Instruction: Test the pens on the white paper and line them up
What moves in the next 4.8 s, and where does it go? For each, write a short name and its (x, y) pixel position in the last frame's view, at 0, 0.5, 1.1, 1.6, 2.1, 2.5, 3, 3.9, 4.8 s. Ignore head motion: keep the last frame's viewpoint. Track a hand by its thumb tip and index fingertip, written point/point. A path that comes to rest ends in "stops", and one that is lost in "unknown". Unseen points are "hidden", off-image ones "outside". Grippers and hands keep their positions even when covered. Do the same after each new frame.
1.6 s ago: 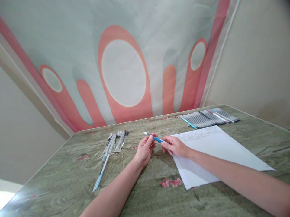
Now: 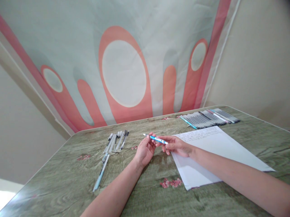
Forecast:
blue pen with grey grip: (156, 139) (155, 139) (165, 134) (203, 106) (190, 133) (189, 134) (189, 135) (186, 148) (181, 159)
left hand: (150, 136)/(152, 134) (150, 137)/(152, 134) (160, 141)/(164, 138) (181, 170)/(185, 159) (181, 170)/(184, 160) (181, 170)/(184, 160) (181, 170)/(184, 160) (179, 168)/(184, 156) (187, 179)/(190, 170)
right hand: (167, 148)/(157, 138) (166, 145)/(158, 139) (165, 136)/(160, 131) (192, 104)/(189, 106) (181, 138)/(183, 140) (181, 139)/(183, 141) (181, 140)/(184, 141) (177, 144)/(173, 142) (173, 149)/(173, 149)

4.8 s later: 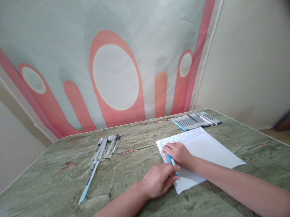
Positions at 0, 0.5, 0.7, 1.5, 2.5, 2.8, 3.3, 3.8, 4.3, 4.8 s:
blue pen with grey grip: (172, 161) (167, 154) (170, 146) (175, 123) (176, 127) stops
clear pen with black grip: (116, 145) (116, 145) (116, 145) (116, 145) (120, 145) (123, 146) (148, 148) (150, 151) (143, 146) (143, 142)
thin ink refill: hidden hidden hidden hidden hidden hidden (146, 162) (153, 161) (151, 163) (151, 156)
left hand: (177, 181)/(180, 172) (175, 176)/(177, 164) (176, 179)/(175, 155) (175, 179)/(174, 170) (118, 147)/(118, 144) (123, 149)/(124, 147) (152, 148)/(151, 146) (154, 149)/(154, 148) (145, 144)/(145, 142) (144, 145)/(145, 140)
right hand: (164, 152)/(165, 152) (167, 147)/(168, 144) (168, 139)/(170, 136) (170, 127)/(170, 123) (154, 146)/(153, 147) (154, 146)/(152, 147) (151, 147)/(154, 153) (153, 143)/(154, 146) (152, 156)/(147, 157) (153, 155)/(155, 157)

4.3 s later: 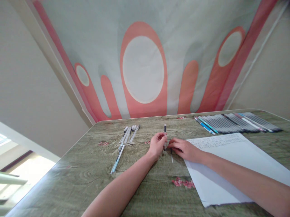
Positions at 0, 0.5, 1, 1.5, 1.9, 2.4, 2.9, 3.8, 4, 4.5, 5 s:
clear pen with black grip: (165, 138) (165, 134) (162, 132) (162, 132) (163, 135) (164, 134) (167, 134) (179, 139) (178, 138) (179, 138) (181, 139)
thin ink refill: (172, 156) (172, 150) (179, 126) (179, 127) (180, 128) (180, 128) (178, 123) hidden hidden hidden hidden
left hand: (168, 137)/(167, 135) (166, 137)/(167, 133) (161, 135)/(163, 130) (161, 135)/(163, 131) (162, 137)/(164, 133) (162, 137)/(164, 133) (167, 137)/(168, 134) (142, 127)/(144, 125) (136, 128)/(137, 126) (137, 130)/(138, 128) (149, 127)/(149, 128)
right hand: (174, 149)/(169, 150) (175, 149)/(176, 151) (184, 128)/(180, 126) (183, 129)/(180, 127) (186, 129)/(181, 127) (187, 129)/(181, 128) (182, 135)/(175, 131) (179, 133)/(177, 135) stops

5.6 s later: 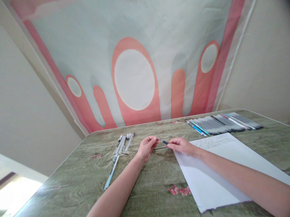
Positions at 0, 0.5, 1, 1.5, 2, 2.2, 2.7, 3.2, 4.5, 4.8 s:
clear pen with black grip: (170, 145) (170, 146) (170, 145) (170, 146) (171, 146) (170, 146) (170, 146) (170, 146) (178, 128) (191, 122)
left hand: (156, 138)/(157, 139) (158, 140)/(159, 141) (158, 140)/(159, 142) (160, 142)/(160, 142) (161, 142)/(161, 142) (161, 143)/(161, 141) (161, 143)/(161, 141) (161, 143)/(161, 141) (194, 180)/(191, 164) (195, 181)/(191, 163)
right hand: (168, 146)/(168, 150) (168, 147)/(170, 151) (167, 147)/(168, 146) (168, 144)/(170, 149) (168, 146)/(170, 150) (168, 146)/(167, 147) (168, 146)/(168, 149) (168, 148)/(168, 145) (182, 127)/(178, 120) (189, 123)/(183, 123)

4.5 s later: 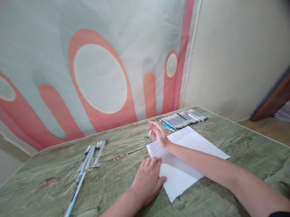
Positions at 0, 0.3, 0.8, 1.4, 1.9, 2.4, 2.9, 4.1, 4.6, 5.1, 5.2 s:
clear pen with black grip: (150, 130) (160, 123) (171, 142) (172, 141) (172, 142) (173, 142) (173, 140) (173, 141) (172, 147) (170, 147) (169, 147)
small clear pen cap: hidden hidden hidden hidden hidden hidden hidden (111, 136) (145, 147) (148, 149) (149, 149)
left hand: (166, 178)/(163, 162) (166, 178)/(163, 161) (168, 179)/(164, 163) (169, 177)/(164, 163) (169, 177)/(164, 163) (169, 177)/(164, 164) (169, 177)/(164, 164) (112, 139)/(113, 136) (142, 148)/(141, 147) (146, 150)/(144, 148) (146, 150)/(145, 148)
right hand: (154, 128)/(150, 122) (158, 124)/(154, 124) (163, 144)/(163, 145) (165, 146)/(166, 147) (165, 146)/(166, 149) (165, 147)/(167, 149) (166, 146)/(168, 148) (164, 145)/(166, 148) (166, 147)/(162, 148) stops

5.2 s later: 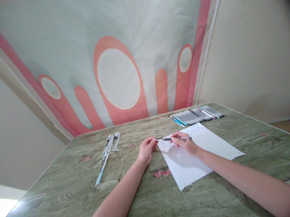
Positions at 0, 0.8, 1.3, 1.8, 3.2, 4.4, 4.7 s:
clear pen with black grip: (177, 139) (176, 143) (175, 144) (173, 140) (176, 122) stops
small clear pen cap: (158, 139) (164, 146) (163, 147) (162, 144) hidden hidden hidden
clear grey pen barrel: (117, 142) (117, 142) (117, 142) (117, 142) (117, 142) (120, 142) (123, 144)
left hand: (156, 140)/(155, 138) (164, 146)/(167, 146) (164, 147)/(166, 149) (163, 144)/(164, 146) (159, 144)/(156, 138) (120, 143)/(121, 142) (123, 147)/(124, 145)
right hand: (173, 139)/(172, 139) (170, 146)/(167, 145) (169, 148)/(166, 147) (173, 139)/(170, 140) (181, 126)/(184, 126) (164, 140)/(164, 141) (164, 140)/(164, 141)

